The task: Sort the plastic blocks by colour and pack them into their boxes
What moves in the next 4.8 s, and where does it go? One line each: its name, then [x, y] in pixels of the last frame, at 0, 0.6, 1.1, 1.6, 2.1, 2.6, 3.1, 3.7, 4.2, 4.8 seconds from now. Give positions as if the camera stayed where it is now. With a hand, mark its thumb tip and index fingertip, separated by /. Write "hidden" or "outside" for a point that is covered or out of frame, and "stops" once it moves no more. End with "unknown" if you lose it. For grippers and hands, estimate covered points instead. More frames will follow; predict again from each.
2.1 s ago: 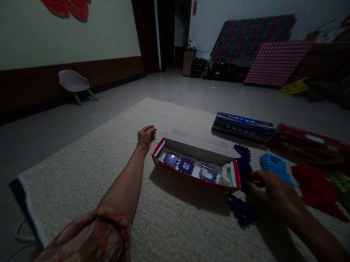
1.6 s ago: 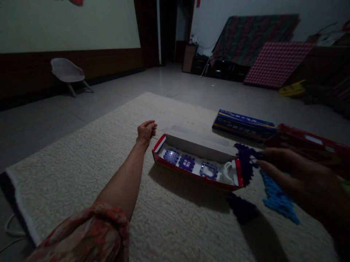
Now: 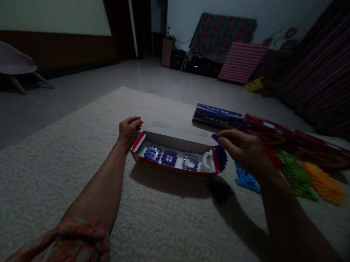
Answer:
purple square plastic block: hidden [219, 161] [221, 156] [225, 154] [211, 151] [170, 155] stops
left hand: [141, 122]/[141, 118] [146, 122]/[146, 119] [145, 120]/[142, 118] [142, 117]/[139, 116] [136, 116]/[134, 115] [136, 117]/[134, 116] [136, 117]/[134, 116] [137, 119]/[134, 117] [133, 131]/[130, 130] [134, 128]/[131, 126]
right hand: [222, 138]/[217, 138] [224, 159]/[219, 158] [225, 156]/[223, 156] [235, 148]/[234, 149] [215, 146]/[214, 146] [176, 149]/[175, 152] [178, 146]/[179, 150] [231, 154]/[227, 154] [225, 159]/[221, 153] [225, 158]/[218, 155]

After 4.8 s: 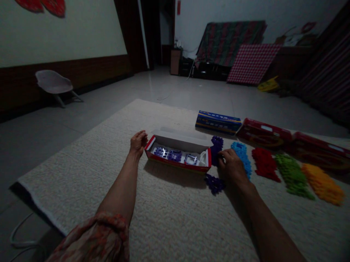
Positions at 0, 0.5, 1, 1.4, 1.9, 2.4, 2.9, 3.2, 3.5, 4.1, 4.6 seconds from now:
purple square window block: [217, 159] [218, 160] [219, 161] [218, 164] [217, 166] [227, 161] [192, 154] [194, 155] [192, 159] stops
right hand: [220, 157]/[215, 155] [223, 160]/[219, 157] [224, 161]/[220, 157] [225, 165]/[220, 164] [217, 170]/[219, 167] [224, 167]/[228, 161] [194, 160]/[194, 153] [196, 162]/[196, 154] [205, 153]/[205, 152] [221, 158]/[219, 155] [223, 157]/[221, 156]

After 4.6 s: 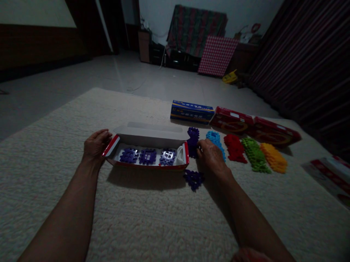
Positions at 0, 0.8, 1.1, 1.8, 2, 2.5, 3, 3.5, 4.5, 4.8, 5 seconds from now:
purple square frame block: [195, 149] [176, 144] [145, 149] [129, 152] stops
right hand: [200, 149]/[198, 148] [181, 140]/[181, 139] [146, 145]/[146, 146] [130, 145]/[132, 146] [159, 131]/[159, 133] [199, 147]/[196, 143] [196, 149]/[193, 145] [199, 149]/[194, 145] [198, 152]/[194, 148] stops

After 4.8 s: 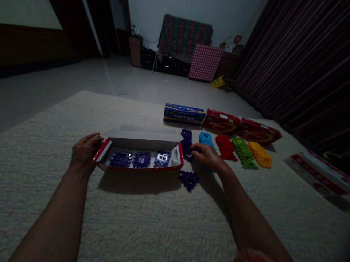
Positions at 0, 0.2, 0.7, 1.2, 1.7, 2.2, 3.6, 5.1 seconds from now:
purple square window block: [188, 153] [188, 153] [190, 157] [194, 145] [147, 152] [142, 159] stops
purple square window block: hidden hidden hidden hidden hidden hidden [187, 150] [166, 153]
right hand: [193, 153]/[188, 150] [193, 153]/[188, 151] [187, 161]/[189, 155] [192, 152]/[193, 143] [146, 162]/[143, 150] [143, 160]/[142, 147] [191, 150]/[187, 147] [167, 160]/[166, 154]

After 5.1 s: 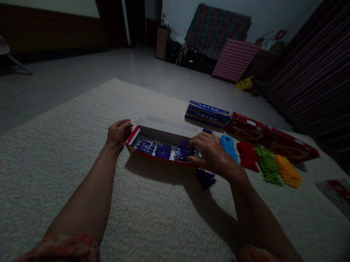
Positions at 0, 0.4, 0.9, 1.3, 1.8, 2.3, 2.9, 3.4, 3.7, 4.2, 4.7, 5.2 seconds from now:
purple solid square block: hidden hidden [207, 146] [207, 146] [206, 145] [207, 149] [206, 152] [208, 154] [210, 153] [200, 137] [151, 140] [146, 145]
right hand: [189, 156]/[188, 150] [190, 154]/[192, 147] [218, 146]/[215, 143] [210, 148]/[207, 141] [210, 150]/[207, 143] [214, 153]/[209, 152] [207, 158]/[208, 153] [208, 162]/[207, 156] [209, 162]/[209, 156] [197, 146]/[199, 138] [149, 147]/[151, 140] [153, 138]/[153, 135]

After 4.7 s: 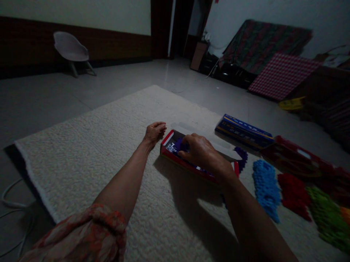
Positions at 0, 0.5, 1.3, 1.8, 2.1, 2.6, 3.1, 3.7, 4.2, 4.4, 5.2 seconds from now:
purple square window block: hidden hidden [241, 166] [241, 166] [241, 167] [242, 173] [240, 173] [238, 160] [197, 156] [194, 155] [190, 159]
right hand: [180, 152]/[182, 146] [186, 144]/[186, 142] [254, 164]/[249, 161] [242, 168]/[238, 161] [243, 168]/[240, 164] [248, 174]/[244, 171] [240, 183]/[239, 177] [232, 168]/[236, 161] [198, 164]/[199, 155] [196, 163]/[197, 155] [254, 162]/[251, 163]

